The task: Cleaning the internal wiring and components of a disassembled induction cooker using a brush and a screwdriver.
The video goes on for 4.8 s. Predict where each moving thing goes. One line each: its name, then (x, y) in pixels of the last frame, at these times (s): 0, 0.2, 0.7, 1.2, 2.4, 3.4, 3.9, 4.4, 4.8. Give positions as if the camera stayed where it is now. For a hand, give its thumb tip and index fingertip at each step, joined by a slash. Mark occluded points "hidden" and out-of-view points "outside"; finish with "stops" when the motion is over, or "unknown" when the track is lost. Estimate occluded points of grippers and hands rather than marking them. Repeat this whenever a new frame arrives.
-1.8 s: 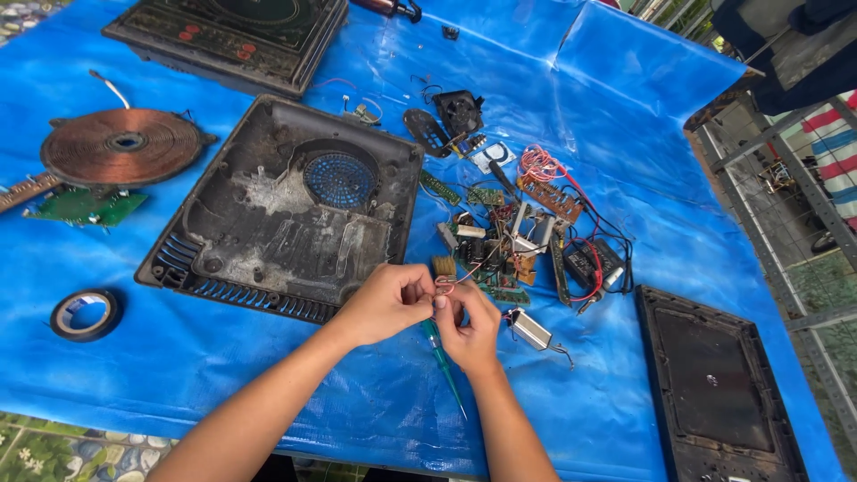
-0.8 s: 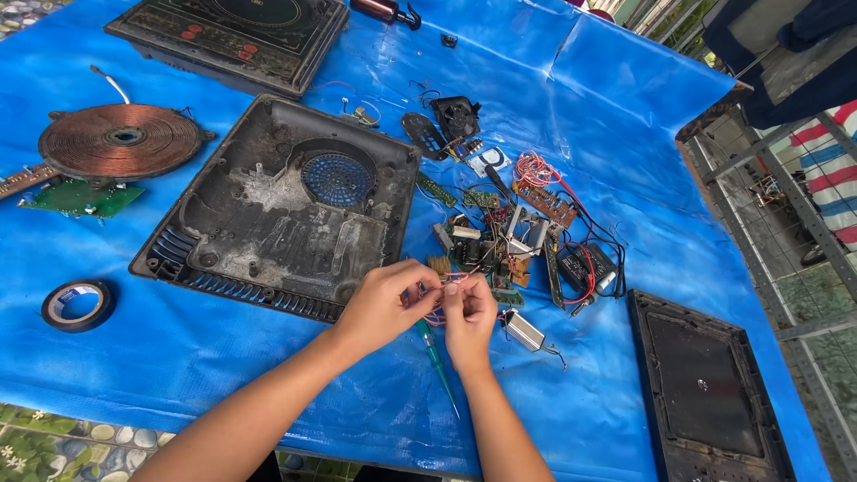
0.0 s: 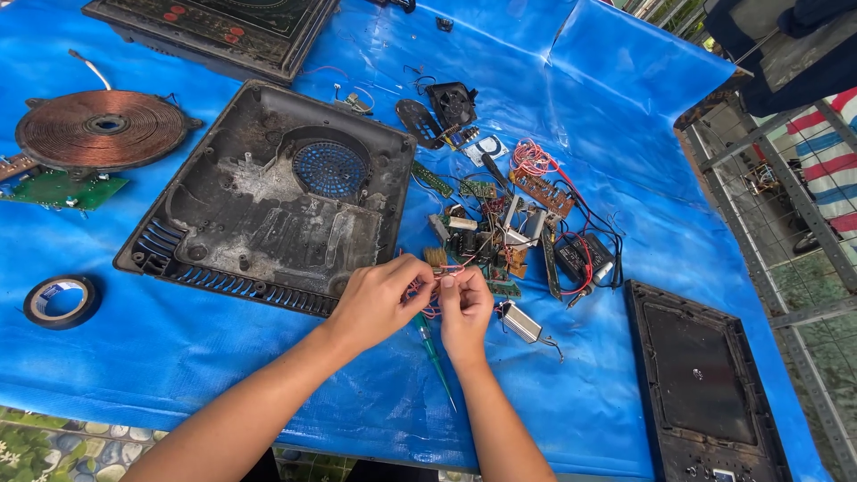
pink wire bundle: (431, 292) (432, 291) (433, 294) (436, 292) (435, 294) (438, 281) stops
left hand: (430, 281)/(427, 283) (430, 279)/(427, 285) (425, 276)/(422, 290) (432, 277)/(436, 283) (433, 283)/(443, 288) (433, 279)/(430, 289) stops

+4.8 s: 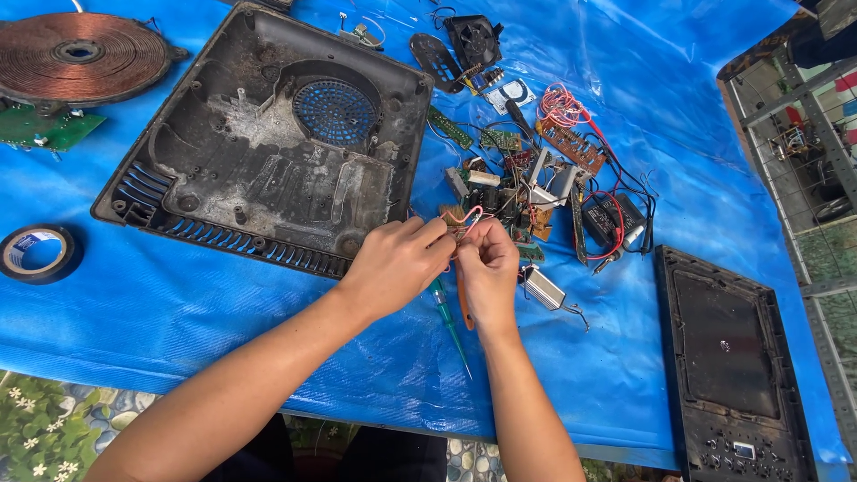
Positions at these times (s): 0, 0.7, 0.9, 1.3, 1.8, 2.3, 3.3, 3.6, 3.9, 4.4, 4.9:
pink wire bundle: (454, 233) (456, 234) (456, 237) (449, 236) (435, 266) (434, 277) (432, 282) stops
left hand: (447, 239)/(440, 250) (455, 233)/(451, 243) (455, 233)/(450, 242) (445, 226)/(447, 231) (434, 225)/(441, 231) (428, 226)/(435, 233) (442, 234)/(446, 235) (439, 228)/(435, 234) (435, 230)/(429, 233) (430, 226)/(424, 237) (430, 233)/(428, 243)
right hand: (463, 247)/(459, 246) (548, 224)/(522, 262) (502, 214)/(574, 189) (515, 228)/(531, 186) (455, 246)/(461, 237) (464, 236)/(465, 228) (457, 234)/(463, 222) (472, 229)/(449, 236) (455, 235)/(452, 238) (448, 237)/(446, 236) (445, 243)/(442, 243)

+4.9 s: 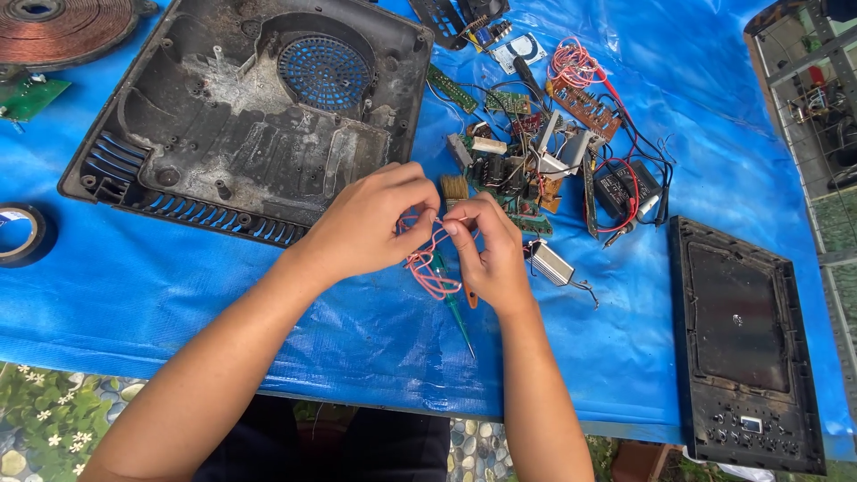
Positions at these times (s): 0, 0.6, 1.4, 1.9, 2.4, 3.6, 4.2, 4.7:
pink wire bundle: (430, 262) (430, 271) (430, 263) (435, 258) (435, 248) (424, 254) (416, 236) (409, 237)
black plastic cooker base with fan grille: (262, 107) (262, 107) (262, 107) (262, 107) (262, 107) (262, 107) (262, 107) (280, 126)
left hand: (431, 207)/(429, 218) (443, 236)/(446, 234) (443, 230)/(443, 221) (446, 209)/(453, 208) (426, 180)/(427, 170) (448, 224)/(449, 213) (397, 145)/(397, 128) outside
right hand: (447, 218)/(445, 218) (460, 218)/(454, 224) (460, 213)/(458, 221) (472, 210)/(466, 216) (480, 207)/(470, 214) (467, 208)/(460, 214) (442, 211)/(444, 210) (426, 220)/(426, 219)

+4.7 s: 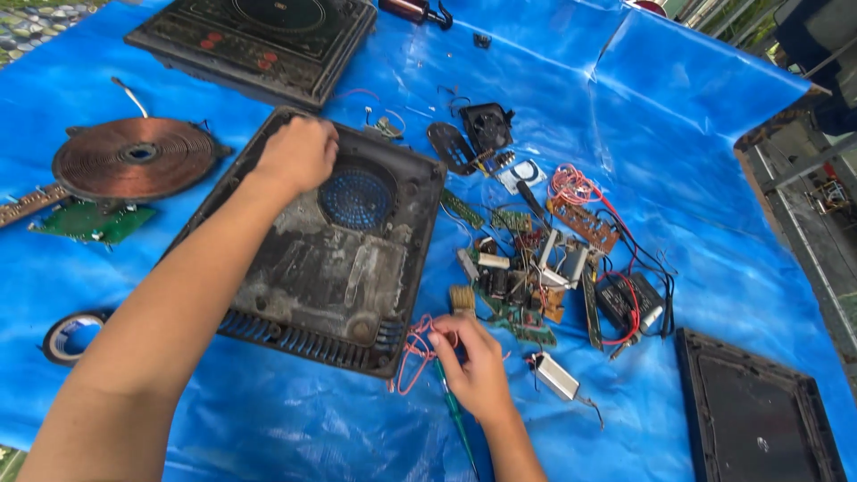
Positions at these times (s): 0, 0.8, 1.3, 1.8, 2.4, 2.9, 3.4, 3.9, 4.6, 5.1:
pink wire bundle: (418, 351) (431, 344) (429, 347) (432, 351) (432, 354) (432, 355) (432, 350) (444, 332) (438, 325) (441, 313)
black plastic cooker base with fan grille: (315, 241) (314, 263) (325, 211) (330, 179) (321, 186) (331, 180) (327, 184) (329, 181) (354, 202) (328, 230)
left hand: (331, 144)/(331, 142) (321, 155)/(316, 160) (302, 114)/(301, 112) (285, 88)/(287, 85) (255, 106)/(317, 68) (261, 104)/(328, 70) (258, 101)/(295, 58) (265, 101)/(317, 49) (323, 108)/(334, 102) (328, 148)/(335, 140)
right hand: (433, 336)/(433, 333) (478, 321)/(473, 326) (466, 317)/(458, 323) (475, 319)/(466, 323) (477, 322)/(470, 325) (482, 319)/(474, 324) (479, 325)/(466, 330) (449, 341)/(448, 346) (443, 332)/(438, 337) (459, 323)/(456, 321)

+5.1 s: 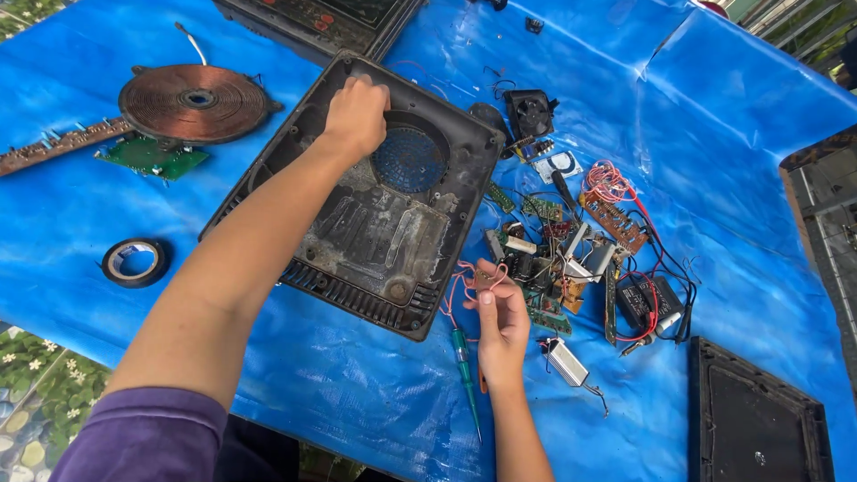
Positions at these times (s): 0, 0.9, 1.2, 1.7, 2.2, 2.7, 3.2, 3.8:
pink wire bundle: (469, 285) (486, 303) (533, 335) (518, 333) stops
black plastic cooker base with fan grille: (364, 195) (350, 221) stops
left hand: (374, 115)/(382, 108) (245, 320)/(246, 325) (276, 298)/(271, 290) (279, 295)/(277, 301) (277, 290)/(273, 295) (260, 304)/(260, 293) (280, 314)/(303, 295) outside
right hand: (484, 296)/(482, 294) (554, 308)/(546, 300) (609, 319)/(592, 312) (590, 311)/(574, 304) (575, 308)/(560, 303) (577, 306)/(561, 302) (571, 307)/(556, 302) (565, 308)/(552, 307)

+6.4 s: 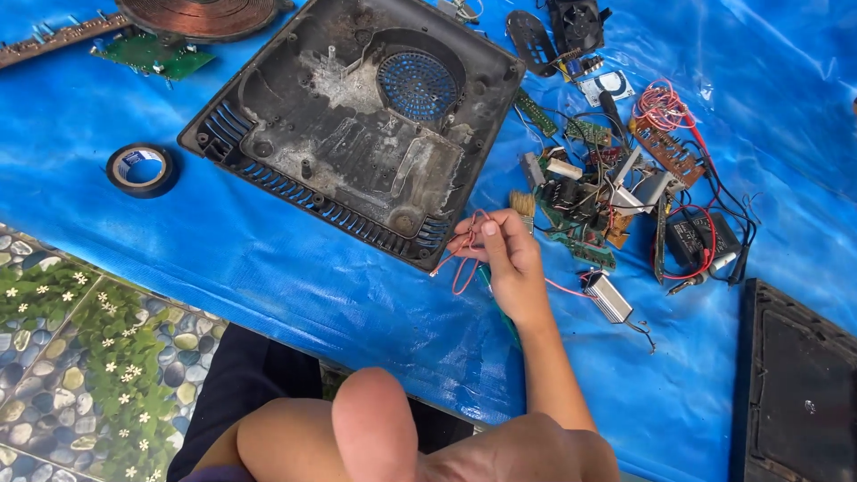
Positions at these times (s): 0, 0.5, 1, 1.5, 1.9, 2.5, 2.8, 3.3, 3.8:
pink wire bundle: (469, 249) (507, 247) (514, 248) (564, 253) (537, 254) (526, 268) (520, 268) (516, 258) (515, 260)
right hand: (493, 222)/(474, 230) (564, 213)/(540, 214) (579, 214)/(557, 219) (625, 239)/(598, 237) (582, 236)/(571, 227) (537, 224)/(545, 216) (526, 226)/(533, 213) (547, 220)/(536, 219) (540, 221)/(531, 222)

